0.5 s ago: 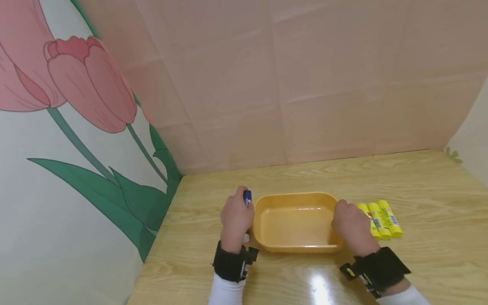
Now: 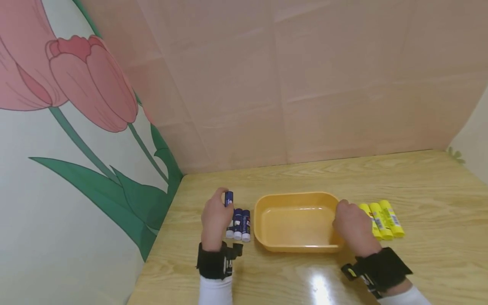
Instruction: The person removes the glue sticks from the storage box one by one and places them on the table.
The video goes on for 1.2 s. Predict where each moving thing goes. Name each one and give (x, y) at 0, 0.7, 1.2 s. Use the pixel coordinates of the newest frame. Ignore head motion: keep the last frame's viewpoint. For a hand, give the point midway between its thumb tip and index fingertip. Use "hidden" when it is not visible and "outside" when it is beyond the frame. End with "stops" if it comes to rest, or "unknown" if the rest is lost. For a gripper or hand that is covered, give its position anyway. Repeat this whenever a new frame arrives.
blue glue stick: (229, 202) (220, 216) (222, 222)
left hand: (242, 195) (233, 205) (234, 212)

